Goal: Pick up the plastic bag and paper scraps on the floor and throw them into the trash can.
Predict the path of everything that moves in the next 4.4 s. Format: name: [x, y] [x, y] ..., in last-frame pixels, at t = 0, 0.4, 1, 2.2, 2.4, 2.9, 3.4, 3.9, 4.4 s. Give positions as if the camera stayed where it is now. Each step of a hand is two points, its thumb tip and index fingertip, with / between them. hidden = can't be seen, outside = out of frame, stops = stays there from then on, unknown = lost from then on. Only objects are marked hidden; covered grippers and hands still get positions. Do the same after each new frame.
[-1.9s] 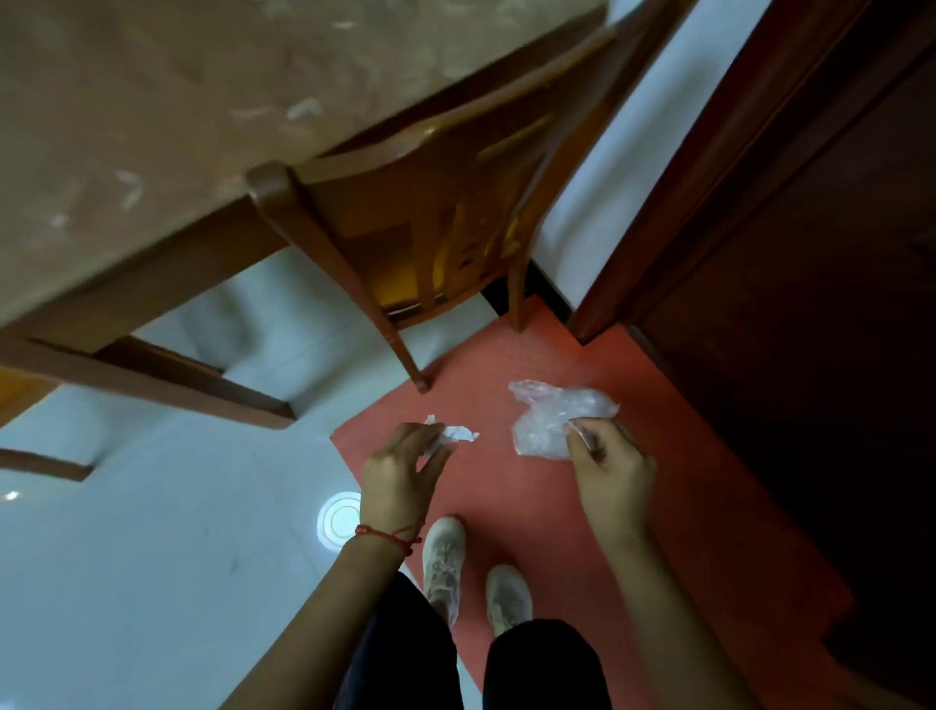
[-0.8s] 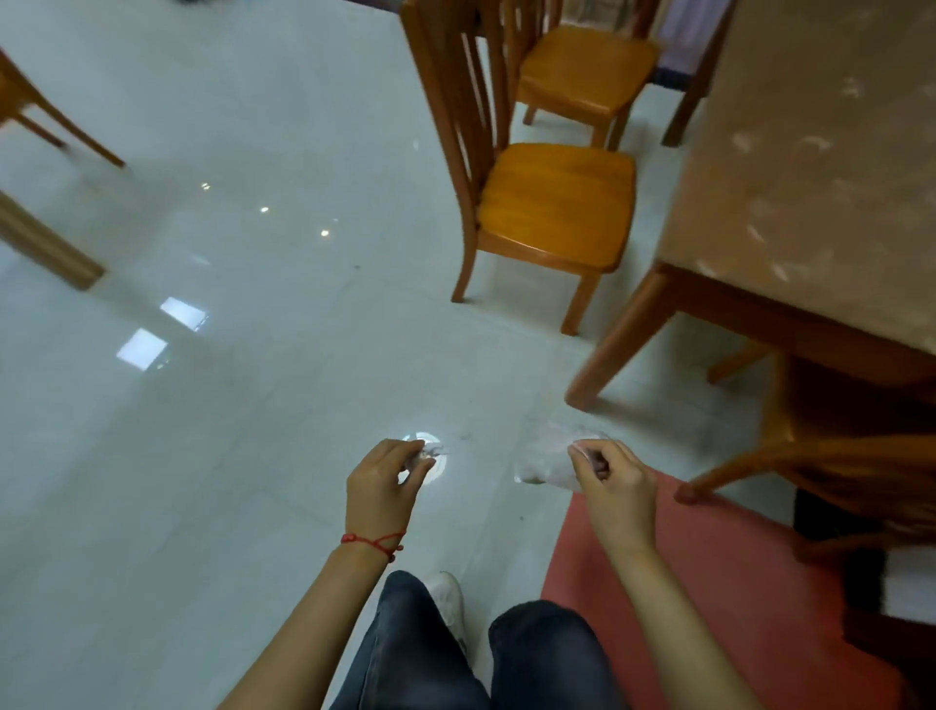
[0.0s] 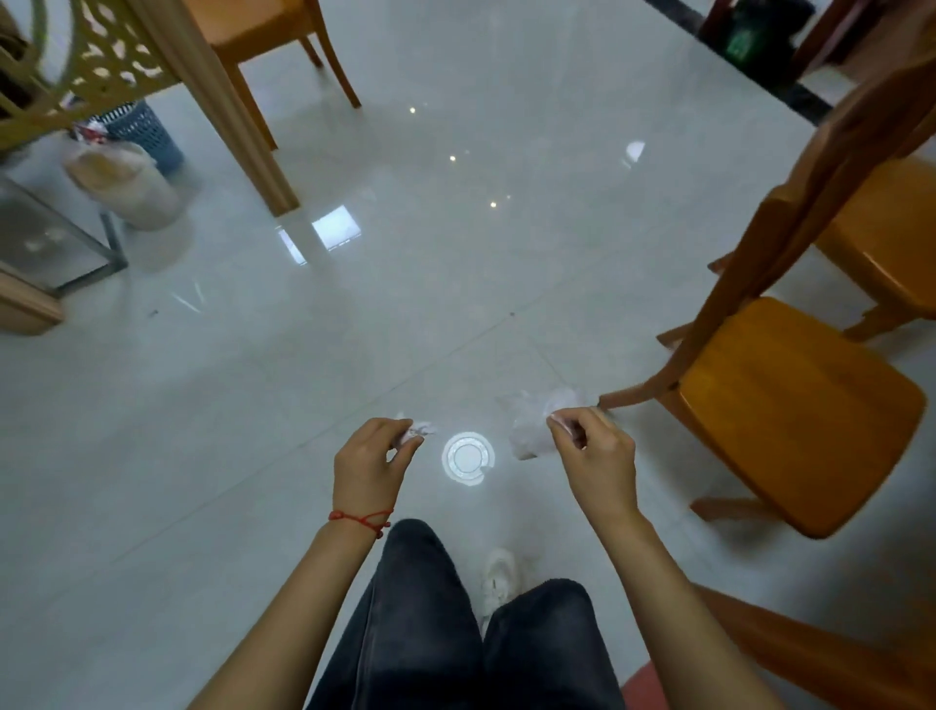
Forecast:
clear plastic bag: [541, 420] [523, 312] [538, 159] outside outside outside outside outside outside
white paper scraps: [415, 432] [402, 251] [444, 69] outside outside outside outside outside outside
left hand: [418, 445]/[415, 431] [402, 264]/[398, 251] [442, 77]/[441, 66] outside outside outside outside outside outside
right hand: [553, 422]/[554, 421] [531, 265]/[529, 265] [553, 74]/[554, 75] outside outside outside outside outside outside

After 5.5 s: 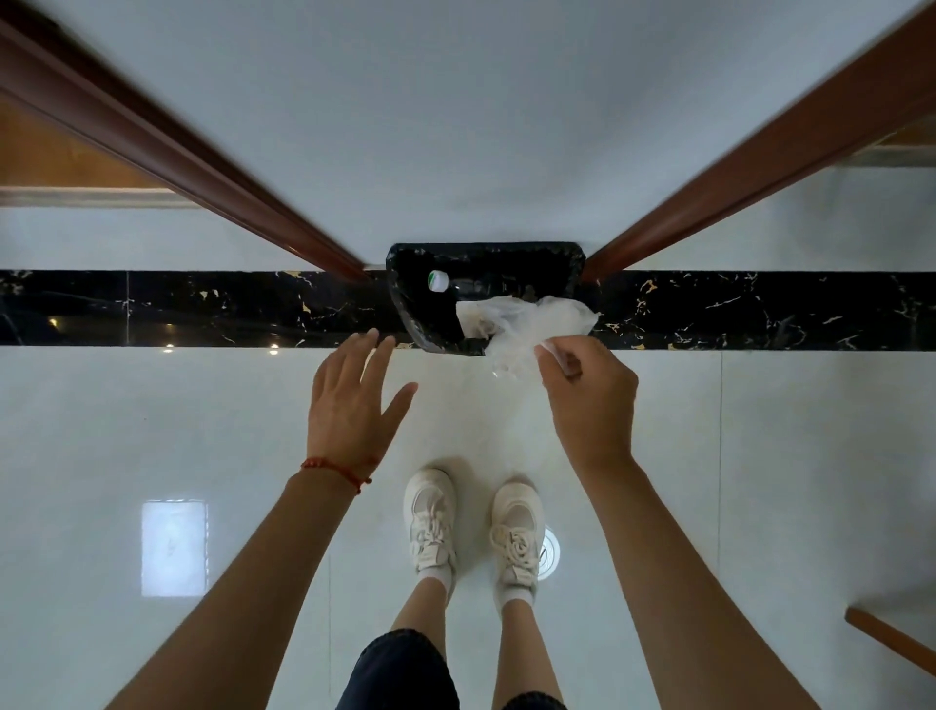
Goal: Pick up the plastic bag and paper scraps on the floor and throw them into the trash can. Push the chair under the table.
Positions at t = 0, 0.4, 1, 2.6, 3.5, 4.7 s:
clear plastic bag: [526, 329] [507, 286] [513, 305] [513, 305] hidden hidden
wooden dining chair: [895, 641] [895, 641] [895, 641] [895, 641] outside outside
left hand: [409, 387]/[385, 347] [392, 400]/[368, 360] [413, 452]/[381, 376] unknown
right hand: [545, 344]/[544, 356] [512, 301]/[524, 297] [615, 441]/[650, 381] unknown

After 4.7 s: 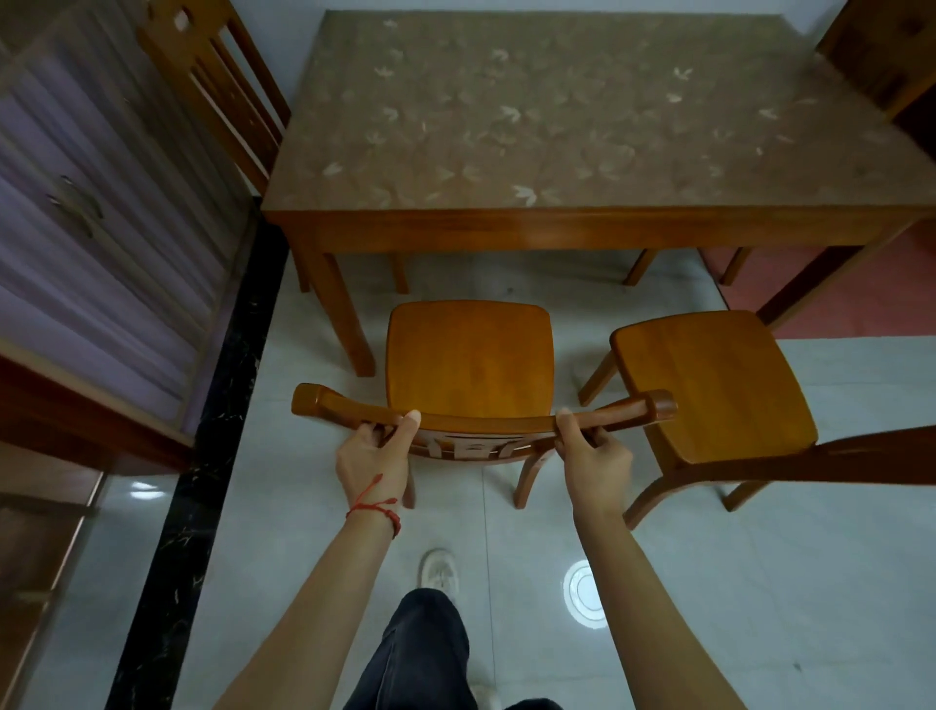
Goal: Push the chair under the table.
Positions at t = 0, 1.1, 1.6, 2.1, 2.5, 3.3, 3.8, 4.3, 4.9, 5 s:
wooden dining chair: [471, 403] [478, 275] [478, 261] [478, 259] [486, 263] stops
left hand: [415, 404]/[411, 421] [439, 197]/[435, 212] unknown
right hand: [561, 404]/[557, 418] [545, 203]/[543, 213] [541, 176]/[537, 187] [541, 169]/[537, 190] [560, 234]/[591, 230] [767, 668]/[846, 709] outside outside outside outside

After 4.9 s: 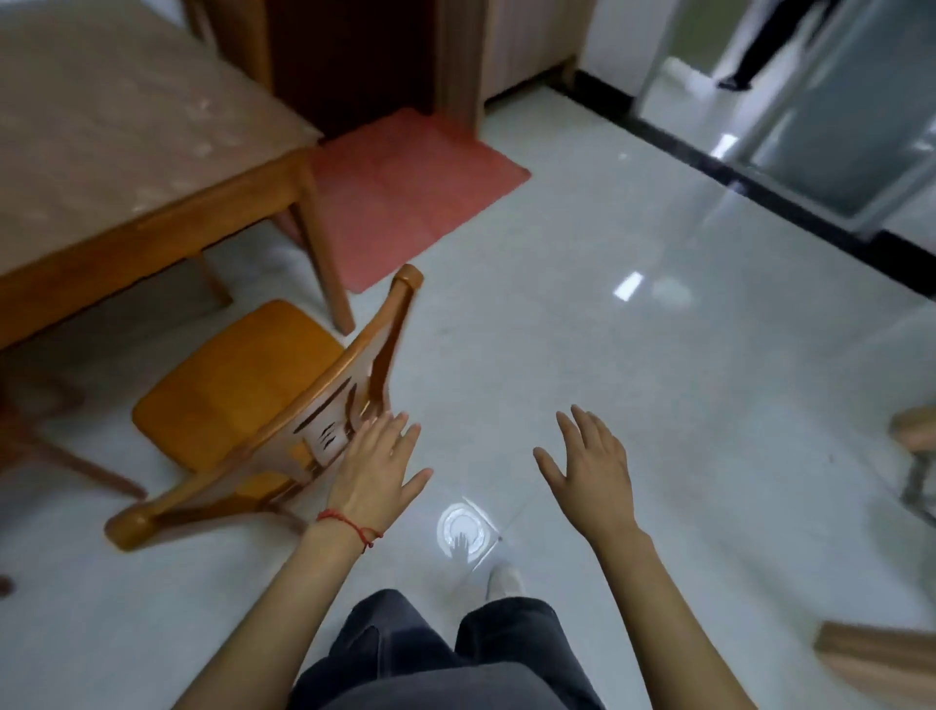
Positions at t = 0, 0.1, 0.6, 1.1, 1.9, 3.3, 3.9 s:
wooden dining chair: [285, 417] [285, 417] [285, 417] [307, 418] [254, 392] [157, 350] [157, 345]
left hand: [421, 476]/[407, 433] [415, 481]/[393, 439] [307, 513]/[253, 510] [255, 433]/[232, 452] [149, 368]/[148, 384] outside outside
right hand: [540, 446]/[563, 411] [524, 426]/[539, 388] [385, 412]/[382, 372] [350, 337]/[362, 349] [259, 294]/[278, 312] [27, 202]/[63, 228] [24, 200]/[60, 228]

